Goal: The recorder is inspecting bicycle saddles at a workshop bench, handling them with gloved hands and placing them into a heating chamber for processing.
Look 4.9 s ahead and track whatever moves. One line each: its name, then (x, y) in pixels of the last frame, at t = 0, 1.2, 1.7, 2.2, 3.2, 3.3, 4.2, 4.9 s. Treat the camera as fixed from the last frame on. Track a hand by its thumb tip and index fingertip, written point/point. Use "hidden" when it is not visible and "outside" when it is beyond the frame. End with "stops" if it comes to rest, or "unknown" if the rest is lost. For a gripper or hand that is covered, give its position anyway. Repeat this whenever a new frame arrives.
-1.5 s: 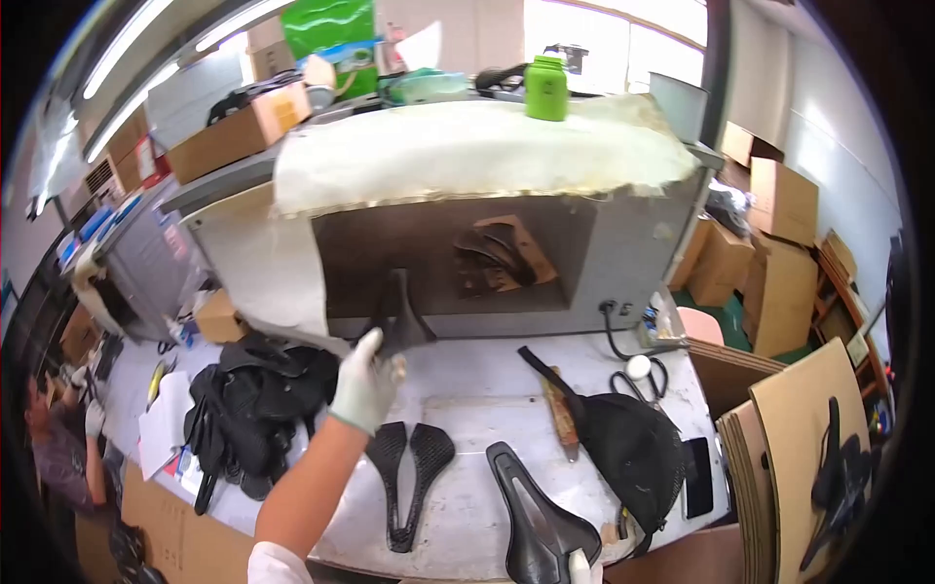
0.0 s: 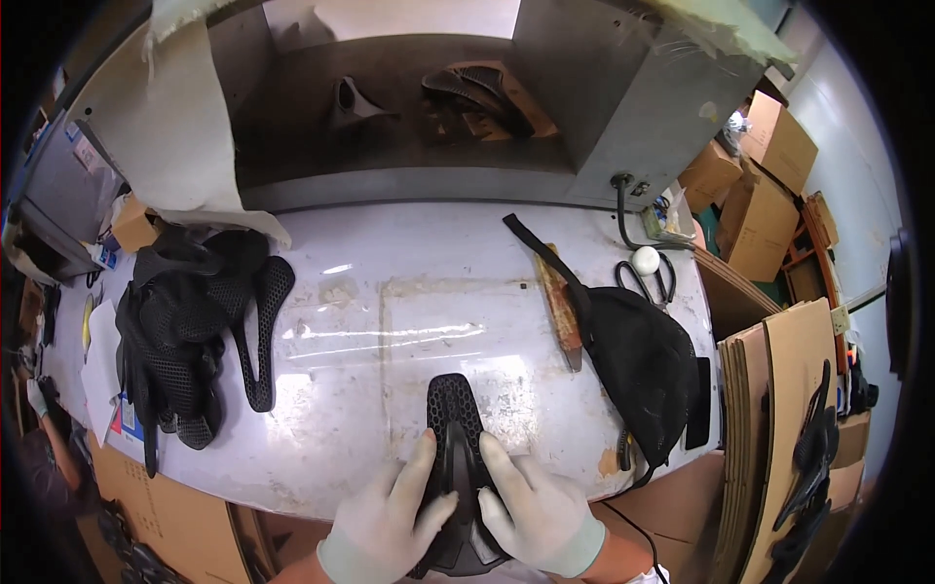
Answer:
black honeycomb saddle pad: (457, 474) (461, 499) (456, 506) (478, 505) (477, 502) (479, 502) (474, 502) (455, 501)
left hand: (438, 501)/(425, 436) (447, 505)/(441, 450) (449, 483)/(441, 419) (446, 463)/(460, 404) (448, 459)/(456, 406) (448, 459)/(455, 408) (448, 485)/(453, 429) outside/(429, 537)
right hand: (483, 500)/(491, 439) (480, 507)/(482, 447) (475, 495)/(482, 444) (517, 583)/(496, 541) outside/(489, 542) outside/(490, 541) (501, 555)/(483, 535) (499, 557)/(487, 532)

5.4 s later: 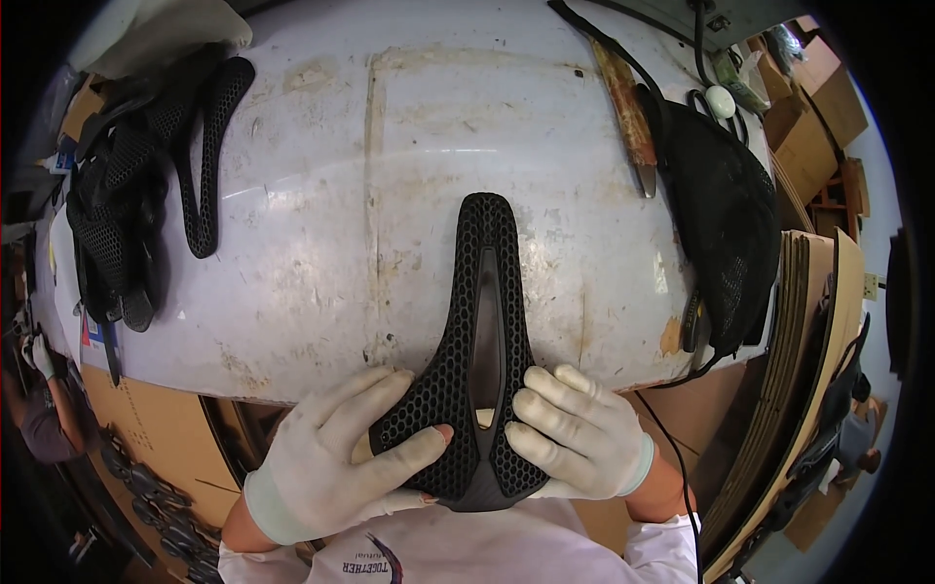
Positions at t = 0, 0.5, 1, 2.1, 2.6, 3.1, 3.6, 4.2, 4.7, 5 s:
black saddle shell with rails: (481, 383) (472, 379) (465, 381) (470, 469) (455, 481) (447, 486) (429, 479) (389, 466) (360, 482) (374, 462)
black honeycomb saddle pad: (470, 372) (466, 367) (460, 368) (469, 459) (453, 474) (444, 506) (431, 511) (438, 514) (357, 519) (369, 489)
left hand: (425, 510)/(441, 439) (435, 497)/(442, 443) (423, 465)/(448, 458) (470, 475)/(452, 370) (453, 501)/(443, 400) (444, 506)/(442, 467) (426, 510)/(447, 482) (398, 506)/(442, 472) (170, 512)/(207, 416) (232, 538)/(286, 462)
right hand: (531, 453)/(514, 427) (526, 452)/(504, 426) (523, 460)/(500, 427) (548, 465)/(525, 391) (463, 482)/(450, 398) (461, 530)/(472, 450) (422, 549)/(475, 502) (439, 538)/(490, 502) (492, 536)/(539, 499) (540, 486)/(540, 450)

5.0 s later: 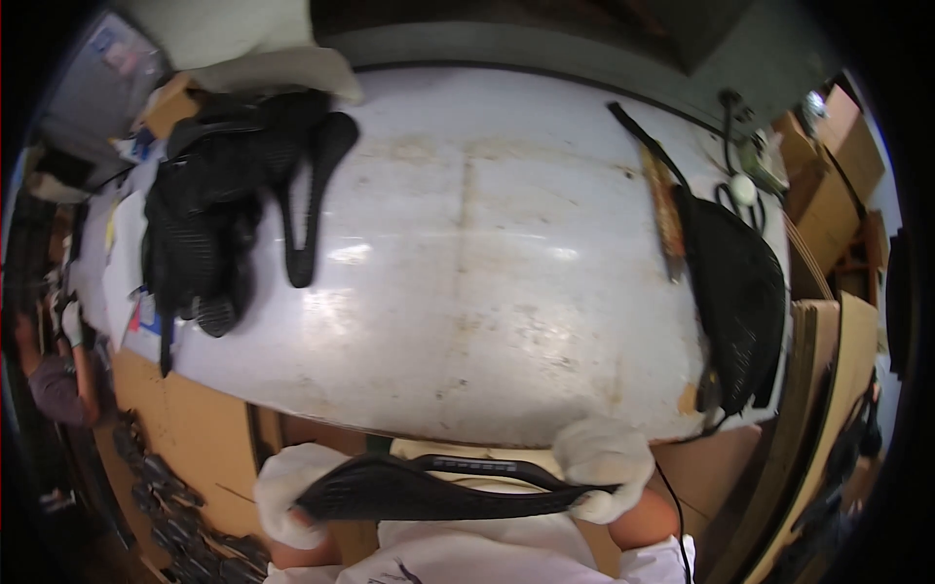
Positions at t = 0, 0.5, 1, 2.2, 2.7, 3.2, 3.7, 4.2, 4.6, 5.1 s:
black saddle shell with rails: (438, 479) (455, 505) (464, 473) (463, 436) (462, 427) (462, 420) (460, 416) (464, 380) (467, 364) (458, 388)
black honeycomb saddle pad: (431, 501) (439, 523) (463, 505) (443, 488) (439, 485) (437, 473) (431, 462) (470, 392) (484, 371) (460, 372)
left hand: (301, 529)/(349, 476) (338, 507)/(391, 487) (376, 499)/(413, 475) (408, 510)/(421, 478) (423, 502)/(415, 471) (442, 512)/(407, 464) (470, 495)/(408, 453) (426, 509)/(376, 356) (511, 501)/(478, 375) (498, 514)/(467, 379)
right hand: (571, 508)/(571, 482) (583, 564)/(597, 505) (556, 542)/(586, 495) (476, 502)/(567, 474) (462, 500)/(555, 461) (460, 497)/(550, 441) (466, 476)/(551, 439) (556, 410)/(538, 378) (513, 432)/(490, 378) (511, 447)/(473, 422)

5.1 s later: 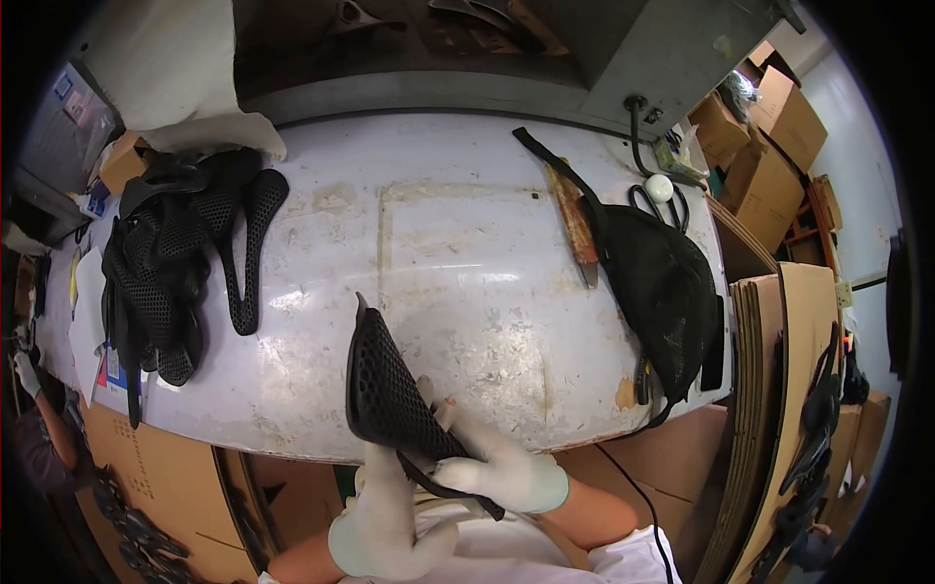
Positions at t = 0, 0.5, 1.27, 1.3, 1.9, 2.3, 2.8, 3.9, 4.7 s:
black saddle shell with rails: (392, 409) (396, 413) (434, 492) (435, 490) (427, 468) (447, 455) (453, 452) (450, 448) (438, 507)
black honeycomb saddle pad: (392, 394) (375, 410) (427, 525) (427, 524) (426, 512) (475, 500) (492, 492) (486, 490) (427, 501)
left hand: (449, 523)/(394, 398) (383, 481)/(380, 424) (420, 544)/(425, 507) (419, 544)/(421, 507) (420, 524)/(416, 486) (460, 526)/(448, 479) (463, 530)/(470, 476) (463, 521)/(456, 478) (415, 529)/(432, 494)
right hand: (444, 457)/(416, 441) (455, 470)/(470, 379) (469, 530)/(468, 499) (470, 528)/(469, 497) (462, 516)/(440, 486) (480, 509)/(479, 476) (470, 505)/(495, 464) (459, 512)/(477, 468) (521, 493)/(477, 484)

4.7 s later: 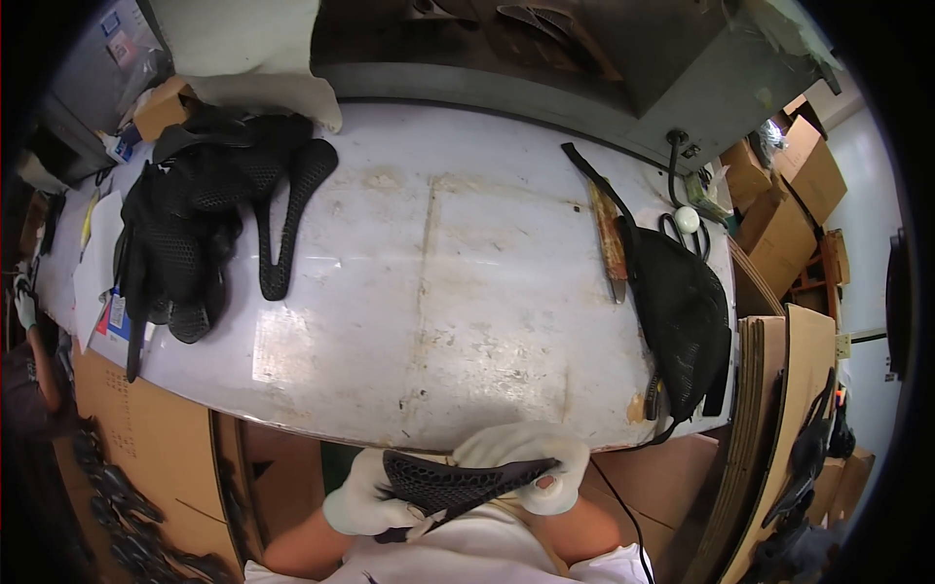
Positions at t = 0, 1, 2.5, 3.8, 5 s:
black saddle shell with rails: (456, 493) (469, 478) (484, 483) (475, 373) hidden
black honeycomb saddle pad: (446, 486) (472, 492) (482, 493) (472, 383) hidden
black honeycomb saddle pad: (288, 212) (288, 212) (288, 212) (288, 212) (308, 184)
left hand: (428, 515)/(445, 482) (451, 480)/(438, 438) (468, 469)/(458, 458) (385, 371)/(375, 341) (309, 273)/(299, 248)
right hand: (548, 480)/(497, 473) (494, 440)/(488, 437) (551, 436)/(501, 449) (546, 470)/(529, 457) (641, 409)/(639, 399)

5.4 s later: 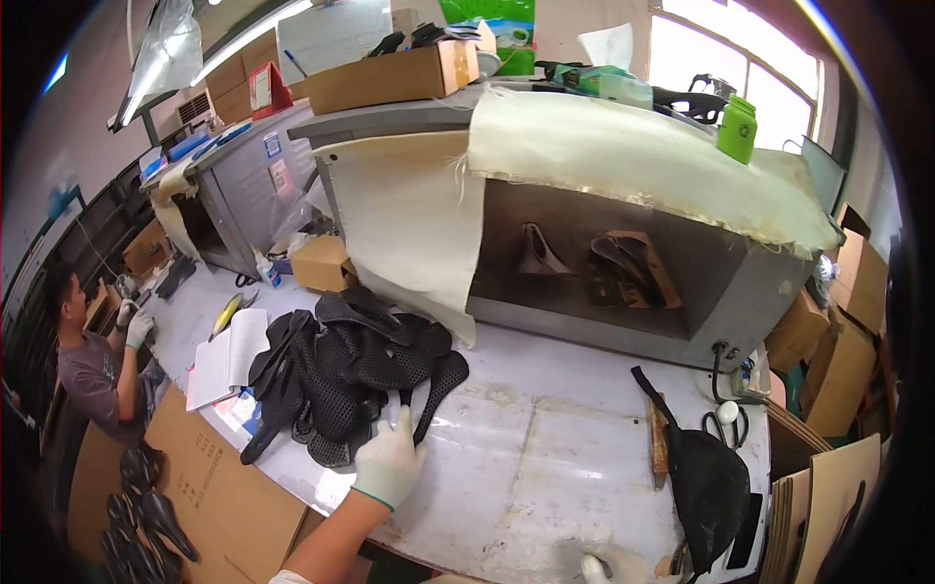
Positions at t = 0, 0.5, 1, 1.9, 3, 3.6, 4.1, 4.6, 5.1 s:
black saddle shell: (539, 254) (539, 254) (539, 254) (539, 254) (539, 254) (538, 257) (575, 449) (575, 485) (575, 485)
black honeycomb saddle pad: (430, 391) (503, 475) (516, 481) (588, 511) (506, 461) stops
dark saddle with rails: (625, 266) (625, 266) (625, 266) (625, 266) (640, 306) (618, 267) stops
black saddle shell with slot: (164, 520) (164, 520) (164, 520) (164, 520) (164, 520) (164, 520) (164, 520) (164, 520) (213, 486)
left hand: (426, 446)/(404, 417) (522, 583)/(535, 551) (549, 580)/outside (633, 336)/(621, 318) (446, 533)/(420, 504) (444, 521)/(429, 502) (419, 521)/(411, 510) (199, 557)/(207, 548) (247, 552)/(263, 546)
right hand: (585, 562)/(587, 551) (537, 545)/(518, 536) (565, 553)/(553, 557) (644, 537)/(639, 537) (701, 361)/(676, 357) (551, 275)/(538, 282) (618, 478)/(610, 458) (609, 502)/(627, 476) (636, 514)/(640, 487)

